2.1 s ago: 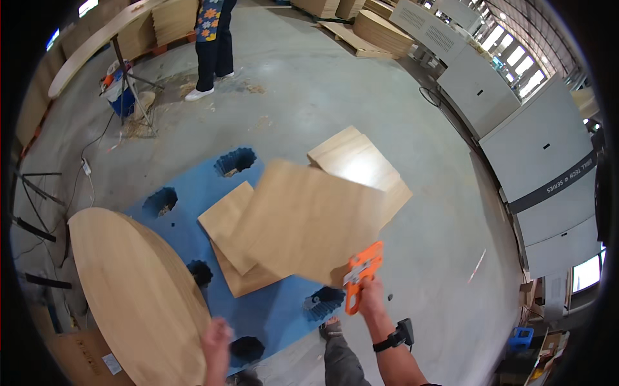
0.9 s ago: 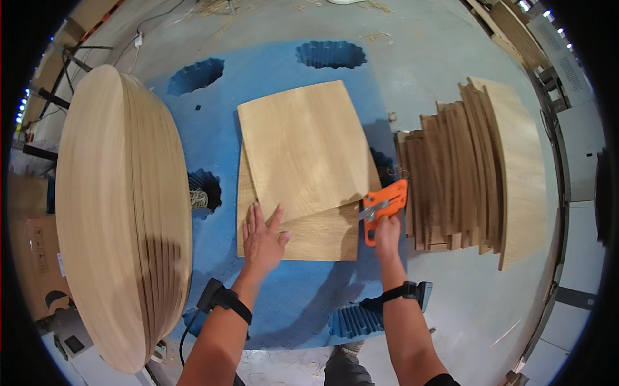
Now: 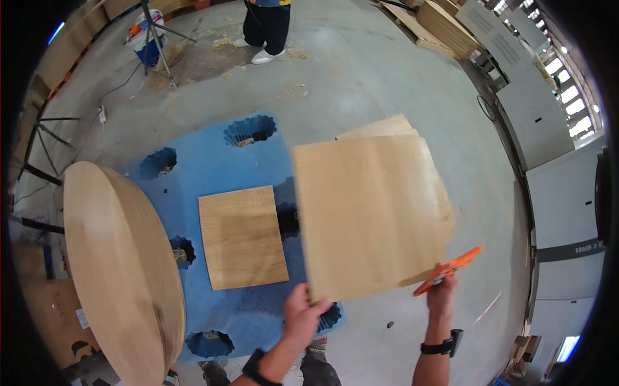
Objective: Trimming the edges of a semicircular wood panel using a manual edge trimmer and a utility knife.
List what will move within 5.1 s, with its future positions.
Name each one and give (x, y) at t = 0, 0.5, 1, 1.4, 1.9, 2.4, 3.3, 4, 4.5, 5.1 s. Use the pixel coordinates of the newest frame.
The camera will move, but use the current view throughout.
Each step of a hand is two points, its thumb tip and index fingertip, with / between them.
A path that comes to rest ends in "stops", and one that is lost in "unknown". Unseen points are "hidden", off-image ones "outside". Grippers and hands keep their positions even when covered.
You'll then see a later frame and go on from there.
orange edge trimmer: (448, 269) (446, 275) (284, 282) (280, 271) (447, 278) (424, 250) (178, 270) (185, 291) (178, 382) outside
square wood panel: (372, 214) (419, 199) (419, 199) (419, 199) (419, 199) (419, 199) (419, 199) (419, 199) hidden hidden
semicircular wood panel: (108, 275) (108, 275) (108, 275) (108, 275) (108, 275) (108, 275) (110, 271) (81, 291) hidden hidden
left hand: (327, 298)/(319, 284) (343, 316)/(331, 304) (237, 294)/(224, 278) (245, 301)/(226, 286) (239, 371)/(232, 365) outside/(207, 383) (97, 300)/(94, 301) (63, 329)/(67, 336) unknown
right hand: (443, 268)/(437, 263) (442, 275)/(440, 264) (289, 288)/(284, 274) (288, 279)/(283, 267) (438, 278)/(438, 271) (425, 255)/(420, 256) (179, 275)/(175, 265) (183, 292)/(178, 284) (171, 384)/(169, 381) outside

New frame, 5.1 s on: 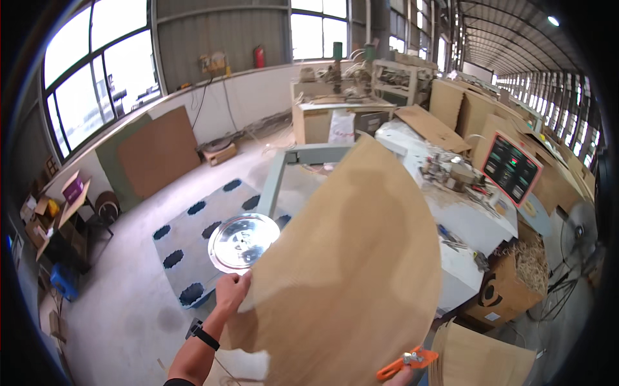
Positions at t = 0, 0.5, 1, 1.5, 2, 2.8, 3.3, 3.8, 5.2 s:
orange edge trimmer: (408, 362) (326, 288) (299, 300) (390, 305) (455, 286) (429, 272) (433, 238) (408, 221) (401, 229)
semicircular wood panel: (343, 275) (260, 253) (273, 224) (281, 246) (298, 244) (271, 231) (291, 226) (300, 221) (302, 218)
left hand: (249, 273)/(243, 287) (188, 247)/(187, 256) (256, 228)/(246, 219) (267, 247)/(255, 236) (273, 270)/(264, 251) (356, 205)/(347, 201) (368, 232)/(359, 238) (372, 233)/(366, 236) (387, 235)/(376, 229)
right hand: (406, 359)/(403, 355) (319, 292)/(316, 289) (296, 304)/(299, 300) (389, 309)/(387, 304) (451, 288)/(452, 284) (429, 277)/(426, 272) (438, 242)/(433, 238) (421, 215)/(408, 228) (406, 225)/(404, 234)

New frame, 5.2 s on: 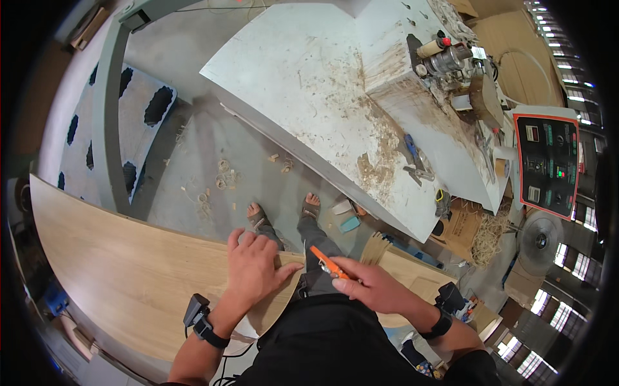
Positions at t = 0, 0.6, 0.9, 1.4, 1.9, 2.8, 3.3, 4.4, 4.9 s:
orange edge trimmer: (329, 264) (319, 271) (319, 272) (318, 272) (318, 269) (337, 258) (335, 256) (315, 268) (313, 269)
semicircular wood panel: (140, 280) (141, 266) (141, 267) (138, 266) (139, 263) (154, 259) (159, 264) (155, 258) (154, 258)
left hand: (298, 263)/(278, 248) (303, 280)/(278, 271) (298, 281)/(278, 272) (291, 280)/(269, 273) (291, 279)/(268, 272) (288, 272)/(298, 261) (290, 277)/(301, 264) (293, 278)/(281, 266) (295, 277)/(281, 266)
right hand: (336, 285)/(334, 260) (316, 296)/(320, 273) (315, 295)/(321, 273) (318, 295)/(323, 276) (317, 291)/(321, 276) (338, 273)/(338, 259) (342, 275)/(336, 254) (325, 291)/(317, 267) (324, 289)/(316, 270)

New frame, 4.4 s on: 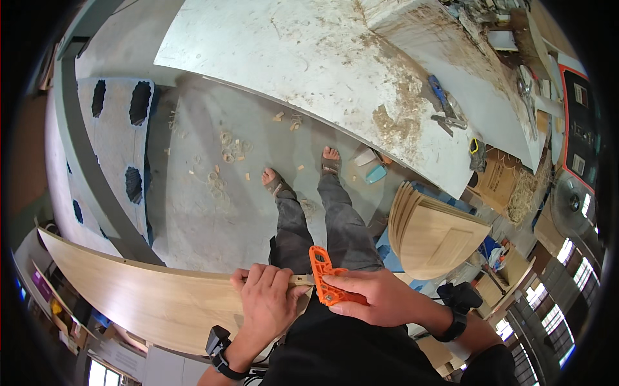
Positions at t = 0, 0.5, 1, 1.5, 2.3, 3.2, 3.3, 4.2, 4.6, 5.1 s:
orange edge trimmer: (327, 279) (326, 278) (344, 248) (375, 219) (142, 89) (123, 74) (126, 73) (132, 63) (122, 71) (125, 74)
semicircular wood panel: (155, 302) (155, 302) (154, 305) (138, 320) (141, 264) (154, 242) (155, 241) (151, 239) (155, 235) (156, 233)
left hand: (305, 286)/(289, 275) (306, 285)/(289, 275) (307, 262)/(304, 269) (237, 172)/(224, 195) (247, 330)/(232, 311) (245, 328)/(239, 317) (245, 329)/(239, 318) (241, 327)/(236, 319) (244, 330)/(239, 322) (244, 331)/(239, 323)
right hand: (338, 308)/(330, 275) (338, 303)/(330, 275) (345, 274)/(345, 245) (395, 274)/(361, 208) (144, 116)/(147, 91) (119, 99)/(133, 78) (120, 99)/(135, 78) (114, 102)/(139, 67) (120, 95)/(133, 72) (123, 101)/(134, 81)

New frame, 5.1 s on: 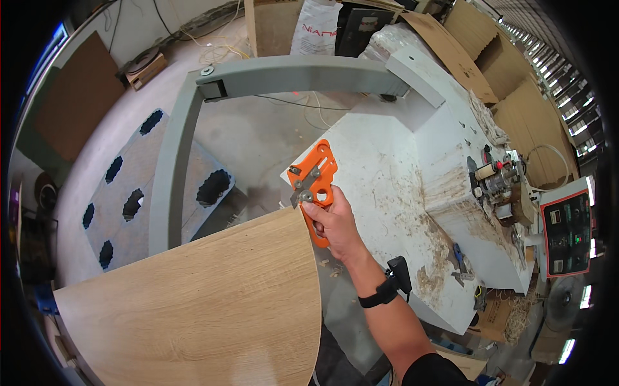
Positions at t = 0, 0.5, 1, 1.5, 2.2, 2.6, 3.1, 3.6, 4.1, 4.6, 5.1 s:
orange edge trimmer: (313, 183) (350, 177) (324, 190) (322, 190) (333, 206) (342, 233) (348, 191) (334, 202) (335, 202) (320, 210) (243, 202)
semicircular wood panel: (203, 311) (202, 312) (203, 315) (205, 313) (204, 315) (203, 318) (207, 316) (207, 316) (208, 317) (200, 321) (140, 326)
left hand: outside outside outside outside outside outside outside outside outside outside (266, 382)/(251, 365)
right hand: (307, 203)/(312, 192) (327, 185)/(350, 181) (318, 211)/(325, 196) (315, 211)/(321, 198) (323, 226)/(329, 213) (331, 251)/(339, 238) (330, 205)/(343, 198) (328, 222)/(333, 212) (328, 224)/(332, 212) (310, 231)/(316, 221) (237, 221)/(246, 214)

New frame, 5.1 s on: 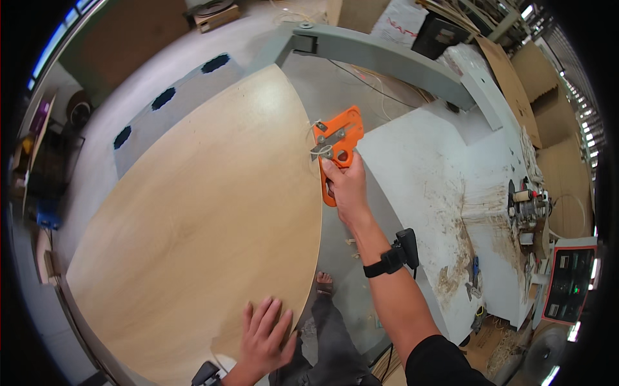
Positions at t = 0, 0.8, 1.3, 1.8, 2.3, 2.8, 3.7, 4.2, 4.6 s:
orange edge trimmer: (336, 145) (280, 216) (337, 300) (398, 349) outside outside outside stops
semicircular wood panel: (203, 232) (198, 260) (229, 327) (302, 358) (299, 349) (270, 348) (292, 365) (298, 355) (303, 357)
left hand: (292, 334)/(286, 311) (138, 372)/(143, 370) outside (296, 380)/(313, 362) (304, 374)/(318, 358) outside (357, 385)/(352, 372) (368, 375)/(372, 368) (370, 375)/(371, 370)
right hand: (325, 160)/(333, 158) (277, 235)/(285, 229) (329, 313)/(336, 305) (387, 365)/(393, 355) outside outside outside/(397, 385) outside/(397, 380) outside/(399, 379)

